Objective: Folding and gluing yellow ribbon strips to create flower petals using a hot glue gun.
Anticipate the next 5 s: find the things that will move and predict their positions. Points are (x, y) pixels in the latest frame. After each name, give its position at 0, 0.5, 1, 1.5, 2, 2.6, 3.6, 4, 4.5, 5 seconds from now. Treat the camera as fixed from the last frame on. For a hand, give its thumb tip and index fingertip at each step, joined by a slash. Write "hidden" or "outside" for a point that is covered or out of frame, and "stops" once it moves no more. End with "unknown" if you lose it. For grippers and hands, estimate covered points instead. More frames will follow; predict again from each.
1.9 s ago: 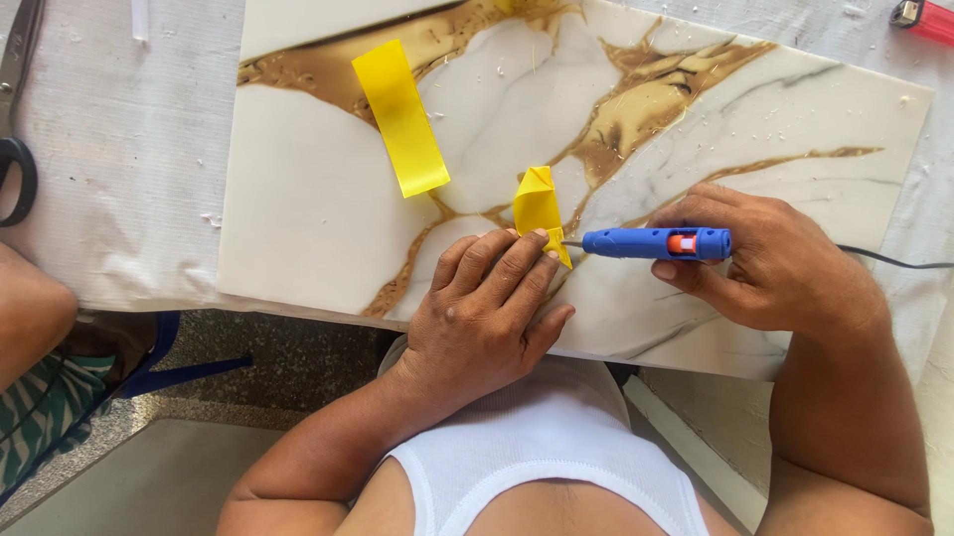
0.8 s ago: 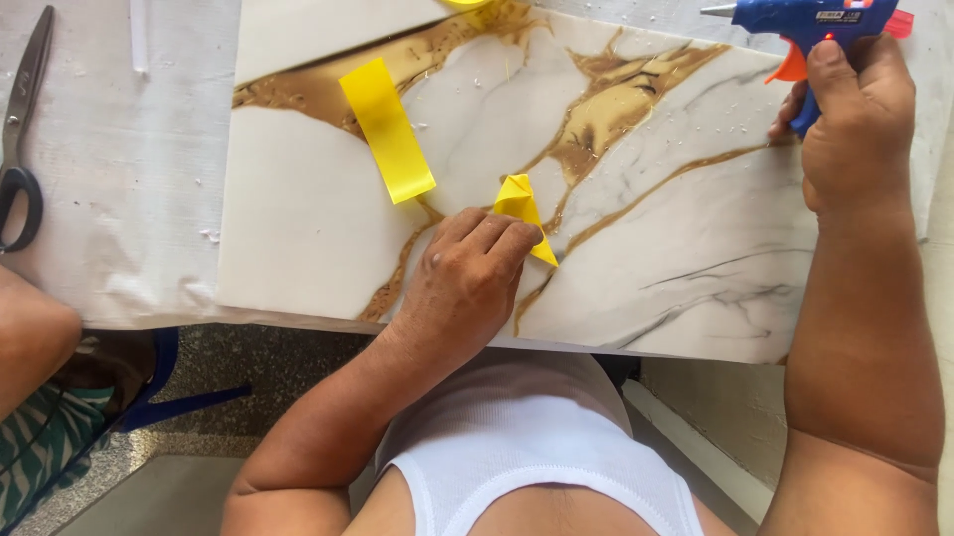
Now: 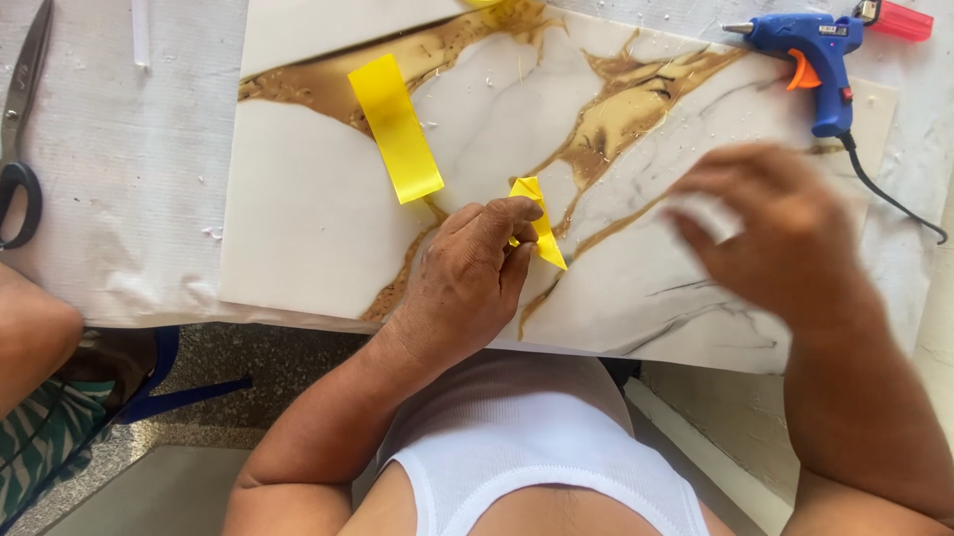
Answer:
left hand: (522, 240)/(531, 214) (524, 242)/(534, 218) (554, 279)/(547, 243) (553, 283)/(540, 257) (553, 283)/(549, 248) (555, 283)/(549, 251) (557, 282)/(554, 242) (558, 283)/(552, 246) (555, 280)/(552, 248) (522, 248)/(529, 231)
right hand: (661, 206)/(677, 190) (568, 267)/(568, 264) (570, 257)/(574, 252) (565, 243)/(569, 235) (563, 234)/(565, 233) (576, 225)/(576, 217) (558, 228)/(575, 226) (557, 228)/(572, 224) (597, 200)/(590, 207) (638, 204)/(624, 227)

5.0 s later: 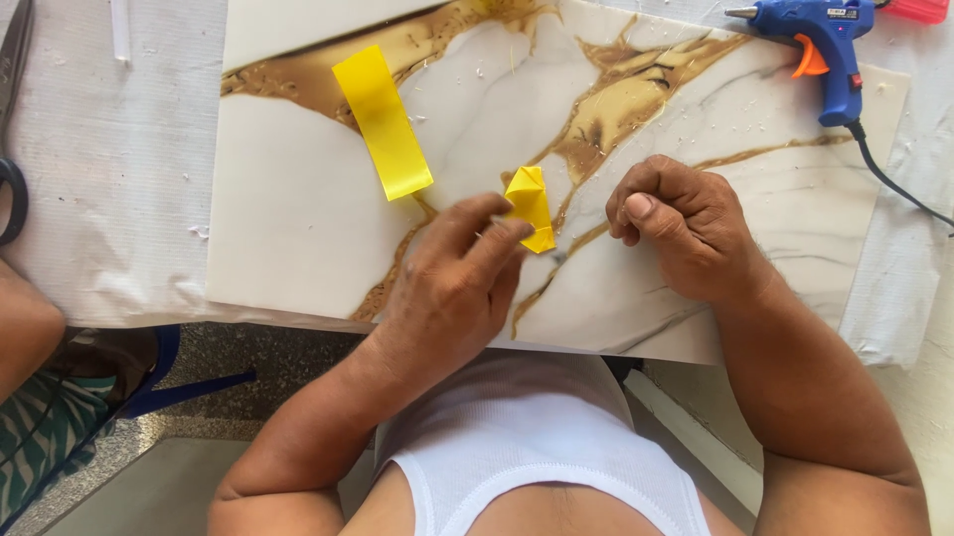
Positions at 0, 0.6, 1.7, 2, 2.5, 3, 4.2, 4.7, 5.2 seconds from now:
folded yellow ribbon petal: (531, 208) (551, 206) (615, 186) (612, 188) (607, 184) (583, 174) (550, 158) (504, 126) outside
left hand: (515, 245)/(521, 227) (527, 195)/(550, 139) (582, 256)/(583, 157) (575, 243)/(578, 156) (578, 256)/(582, 148) (576, 227)/(566, 131) (558, 213)/(538, 122) (530, 204)/(540, 140) (443, 52)/outside
right hand: (636, 198)/(621, 221) (600, 221)/(621, 194) (612, 206)/(675, 179) (607, 205)/(668, 180) (606, 202)/(664, 179) (623, 217)/(653, 175) (618, 200)/(653, 191) (606, 206)/(613, 191) (590, 216)/(588, 208)

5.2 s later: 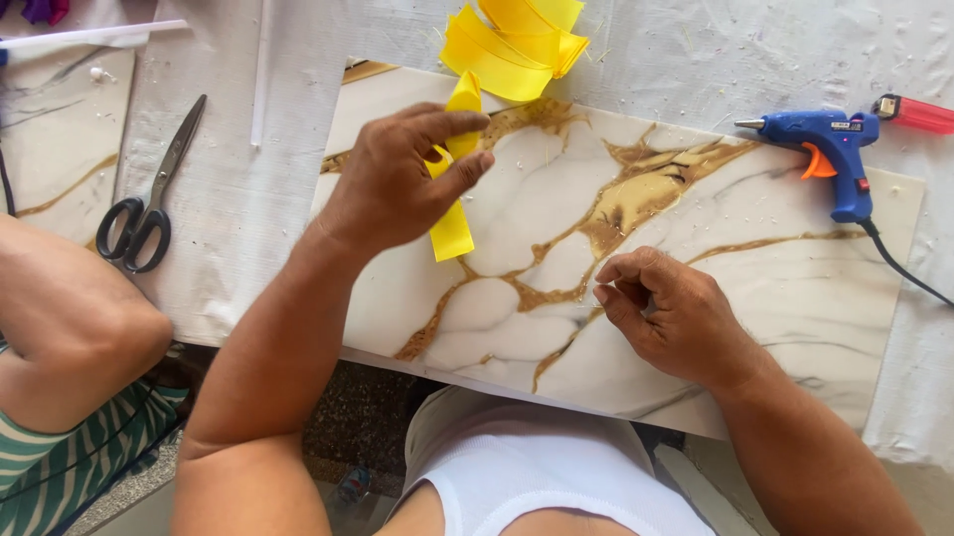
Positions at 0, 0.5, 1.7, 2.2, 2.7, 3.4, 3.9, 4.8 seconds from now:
left hand: (487, 157)/(488, 113) outside unknown
right hand: (606, 288)/(604, 281) (602, 290)/(601, 290) (599, 289)/(601, 287) (595, 288)/(601, 289) (608, 284)/(614, 285) (655, 269)/(617, 266) (663, 286)/(600, 275) (645, 295)/(588, 258)

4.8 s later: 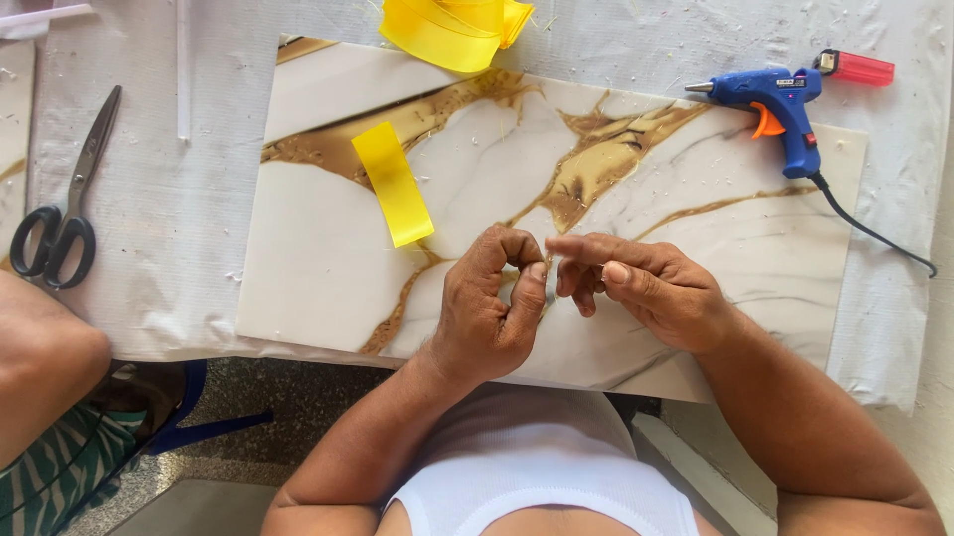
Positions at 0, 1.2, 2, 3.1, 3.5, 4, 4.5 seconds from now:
left hand: (532, 259)/(536, 270) (576, 282)/(576, 284) (564, 293)/(568, 295) (430, 323)/(443, 341) (365, 355)/(369, 346) (284, 396)/(289, 389) (483, 367)/(484, 333)
right hand: (614, 265)/(554, 232) (608, 278)/(563, 213) (593, 292)/(562, 202) (701, 316)/(711, 268) (641, 279)/(630, 257) (687, 219)/(688, 194) (650, 217)/(647, 198)

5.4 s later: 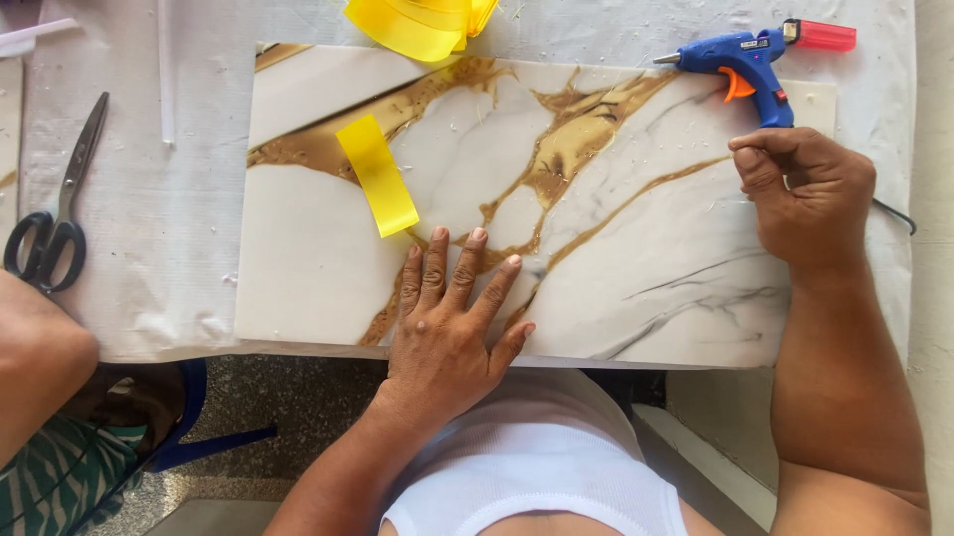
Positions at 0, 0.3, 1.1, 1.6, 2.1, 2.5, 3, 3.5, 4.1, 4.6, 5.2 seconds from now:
blue hot glue gun: (742, 61) (742, 61) (742, 61) (742, 61) (742, 61) (742, 61) (742, 61) (740, 60) (760, 45) (696, 93) (600, 166)
flat yellow ribbon strip: (377, 176) (377, 176) (377, 176) (377, 176) (376, 182) (330, 142) (453, 128) (484, 185) (495, 180) (503, 199) (496, 221)
left hand: (531, 321)/(516, 258) (514, 309)/(497, 256) (460, 316)/(463, 328) (396, 169)/(397, 147) (357, 149)/(349, 103) (302, 106)/(253, 51) (439, 123)/(443, 100) (498, 221)/(493, 209) (510, 231)/(492, 185) (472, 206)/(497, 194) (480, 199)/(492, 187)
right hand: (741, 147)/(739, 145) (717, 158)/(717, 147) (801, 138)/(799, 161) (783, 144)/(790, 163) (831, 155)/(818, 171) (855, 211)/(830, 219) (717, 178)/(718, 155) (709, 103)/(781, 88) (747, 75)/(794, 57) unknown

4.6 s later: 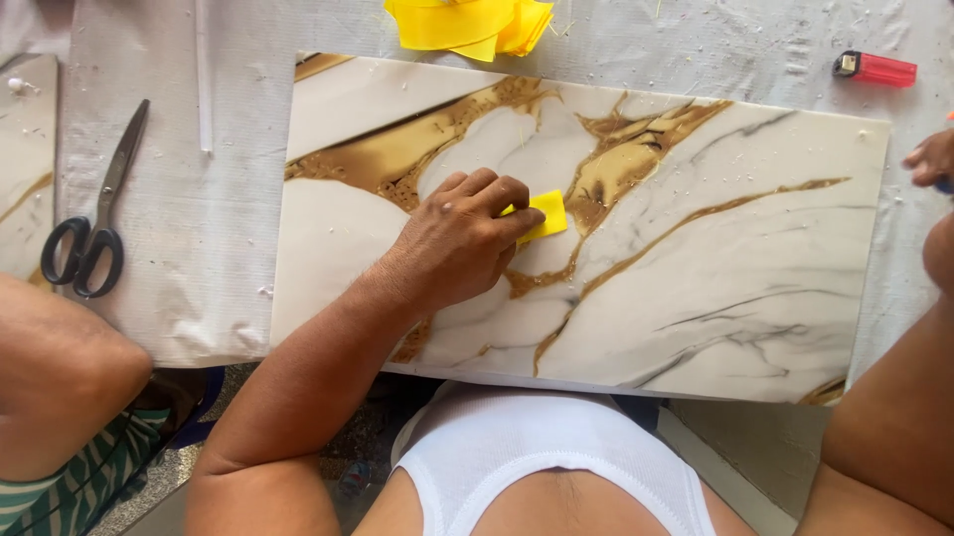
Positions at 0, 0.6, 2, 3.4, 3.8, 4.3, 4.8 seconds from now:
blue hot glue gun: (751, 131) (658, 209) (631, 227) (629, 221) (630, 231) (631, 229) (633, 213)
flat yellow ribbon strip: (540, 216) (533, 240) stops
left hand: (512, 226)/(538, 216) (522, 222)/(536, 213) (522, 228)/(528, 218) (520, 229)/(520, 225) stops

